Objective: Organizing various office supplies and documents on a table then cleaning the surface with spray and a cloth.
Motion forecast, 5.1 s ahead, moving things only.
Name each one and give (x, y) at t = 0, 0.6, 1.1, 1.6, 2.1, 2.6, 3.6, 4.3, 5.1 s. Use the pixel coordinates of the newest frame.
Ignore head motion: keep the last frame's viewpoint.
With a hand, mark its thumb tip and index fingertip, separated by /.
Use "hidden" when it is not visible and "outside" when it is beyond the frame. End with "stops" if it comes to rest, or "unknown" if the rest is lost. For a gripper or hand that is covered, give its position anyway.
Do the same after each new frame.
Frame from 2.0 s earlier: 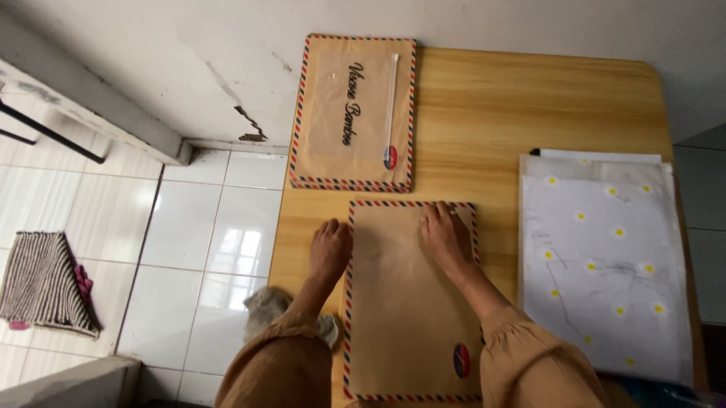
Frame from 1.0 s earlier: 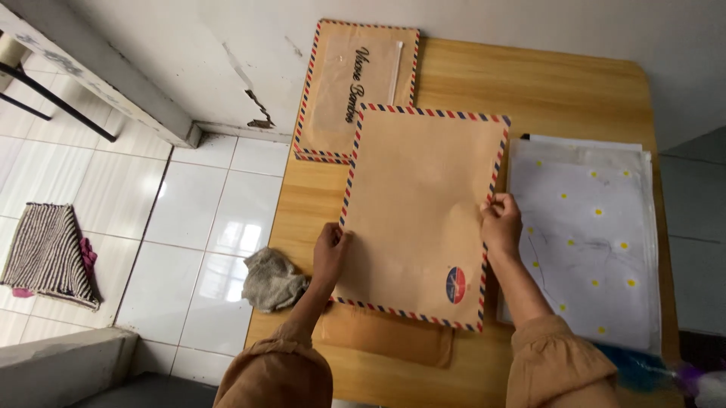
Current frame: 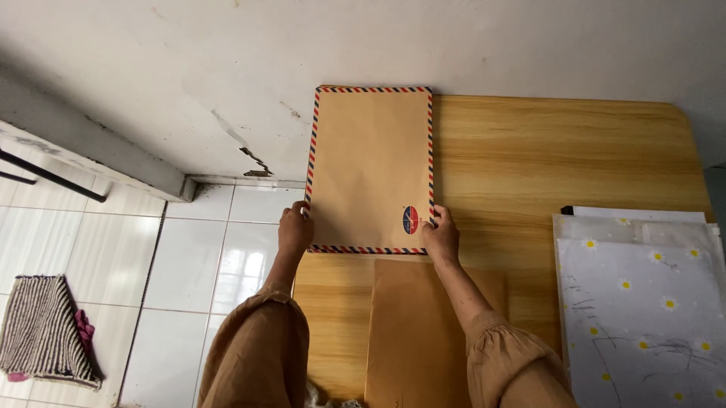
plain orange-brown envelope: (422, 346) (422, 346) (422, 346) (422, 346) (423, 330) (441, 322) (371, 173) (369, 165) (382, 165)
left hand: (306, 218)/(306, 204) (302, 218)/(301, 199) (311, 222)/(303, 207) (364, 281)/(357, 273) (357, 324)/(347, 316) (378, 322)/(373, 308) (316, 184)/(311, 177) (307, 183)/(301, 171) (496, 286)/(482, 278)
right hand: (424, 220)/(434, 205) (425, 219)/(434, 200) (419, 225)/(431, 206) (460, 283)/(465, 275) (483, 327)/(493, 320) (497, 330)/(503, 319) (434, 174)/(437, 165) (431, 172)/(434, 160) (580, 264)/(586, 266)

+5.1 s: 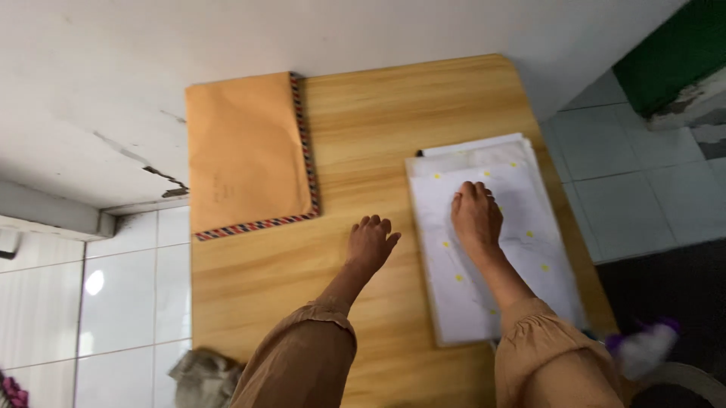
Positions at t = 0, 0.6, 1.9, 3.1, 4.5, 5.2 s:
daisy-patterned plastic folder: (499, 238) (494, 226) (249, 159) (241, 148) stops
stack of white paper sheets: (471, 144) (471, 144) (471, 144) (471, 144) (379, 201) (266, 170)
left hand: (398, 235)/(386, 231) (429, 243)/(420, 242) (204, 187)/(200, 181) (365, 223)/(359, 220) (328, 228)/(316, 210) (225, 193)/(214, 186)
right hand: (455, 195)/(461, 196) (543, 224)/(562, 213) (322, 172)/(322, 163) (426, 189)/(428, 185) (428, 188)/(429, 183) (304, 181)/(315, 166)

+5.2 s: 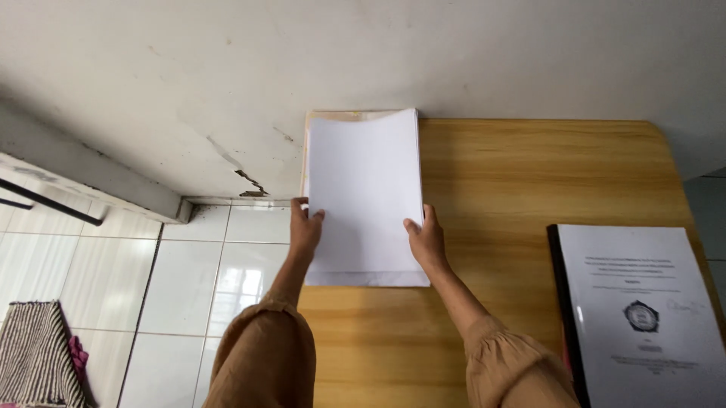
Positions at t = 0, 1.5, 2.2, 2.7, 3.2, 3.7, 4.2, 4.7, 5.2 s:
stack of white paper sheets: (365, 196) (349, 247) stops
white report with black spine: (641, 317) (641, 317) (622, 291) (587, 256) (382, 191) (347, 170) (342, 168) (347, 168) (372, 167)
left hand: (320, 211)/(309, 200) (454, 287)/(455, 277) (522, 290)/(499, 282) (478, 246)/(463, 239) (324, 206)/(317, 202) (302, 200)/(298, 199) (301, 196)/(286, 192) (303, 194)/(297, 190) (336, 201)/(334, 200)
right hand: (405, 218)/(417, 204) (540, 251)/(543, 244) (634, 288)/(655, 297) (611, 261)/(614, 253) (424, 205)/(437, 200) (395, 198)/(409, 193) (387, 196)/(403, 196) (390, 196)/(407, 192) (403, 204)/(419, 200)

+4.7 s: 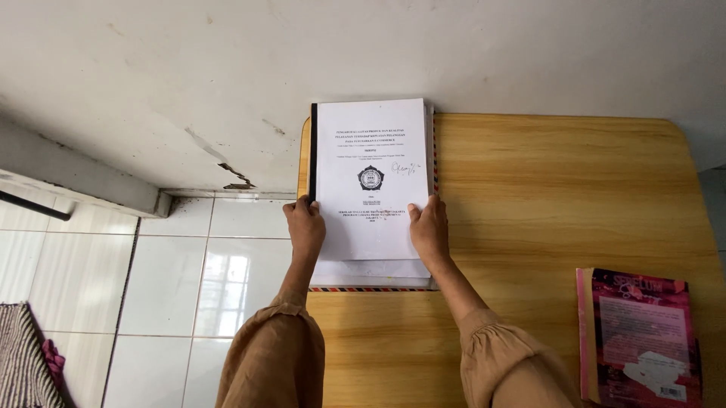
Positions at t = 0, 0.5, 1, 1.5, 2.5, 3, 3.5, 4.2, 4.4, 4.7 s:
white report with black spine: (370, 180) (373, 229) stops
pink and black paperback novel: (643, 337) (643, 337) (643, 337) (619, 316) (524, 238) (369, 188) (359, 155) (385, 152) (370, 154) (353, 151)
left hand: (314, 202)/(306, 197) (353, 212)/(351, 211) (492, 295)/(486, 290) (556, 330)/(533, 320) (464, 253)/(445, 256) (325, 204)/(328, 206) (320, 178)/(319, 178) (352, 183)/(341, 175) (341, 186)/(330, 181) (321, 182)/(314, 173)
right hand: (410, 205)/(427, 199) (427, 215)/(444, 211) (573, 295)/(589, 276) (632, 317)/(651, 316) (568, 240)/(570, 236) (388, 238)/(419, 189) (368, 215)/(399, 175) (395, 212)/(433, 173) (384, 214)/(414, 175) (365, 211)/(399, 178)

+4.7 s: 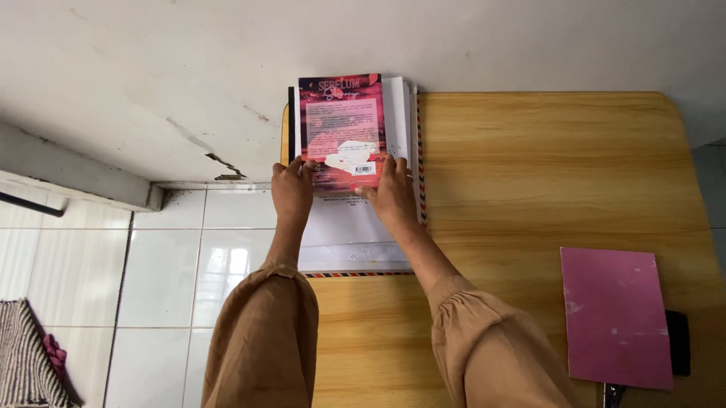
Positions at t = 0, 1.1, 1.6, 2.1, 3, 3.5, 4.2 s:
pink and black paperback novel: (343, 133) (310, 95) (310, 95) (310, 95) (310, 95) hidden hidden
plain pink book: (615, 317) (615, 317) (607, 285) (600, 278) (350, 129) (330, 119) (328, 112)
left hand: (310, 163)/(304, 155) (462, 240)/(457, 236) (533, 283)/(518, 275) (528, 283)/(522, 278) (315, 161)/(304, 153) (292, 158)/(286, 151) (402, 215)/(401, 209)
right hand: (355, 191)/(388, 157) (506, 242)/(509, 227) (622, 301)/(647, 294) (604, 303)/(625, 291) (398, 170)/(399, 156) (372, 166)/(378, 145) (470, 209)/(473, 210)

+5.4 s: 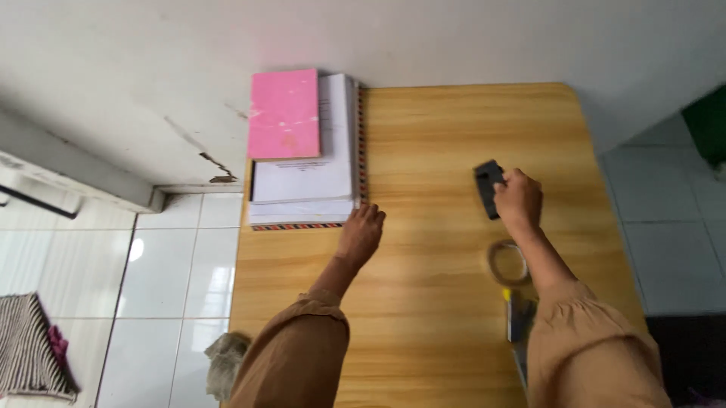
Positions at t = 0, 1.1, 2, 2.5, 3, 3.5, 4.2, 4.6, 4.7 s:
black hole punch: (491, 188) (341, 96) stops
roll of tape: (508, 263) (508, 263) (490, 247) (480, 240) (328, 159) (311, 96) (303, 88) stops
left hand: (380, 225)/(381, 218) (320, 171)/(312, 161) (404, 232)/(408, 228) (372, 248)/(377, 242) (296, 227)/(297, 221) (287, 186)/(284, 183) (299, 188)/(300, 182) (354, 221)/(357, 216) (377, 239)/(380, 235)
right hand: (496, 182)/(505, 181) (350, 99)/(358, 97) (483, 244)/(491, 245) (465, 249)/(475, 243) (335, 185)/(342, 179) (324, 121)/(325, 115) (326, 137)/(328, 136) (376, 204)/(380, 201) (403, 224)/(407, 222)

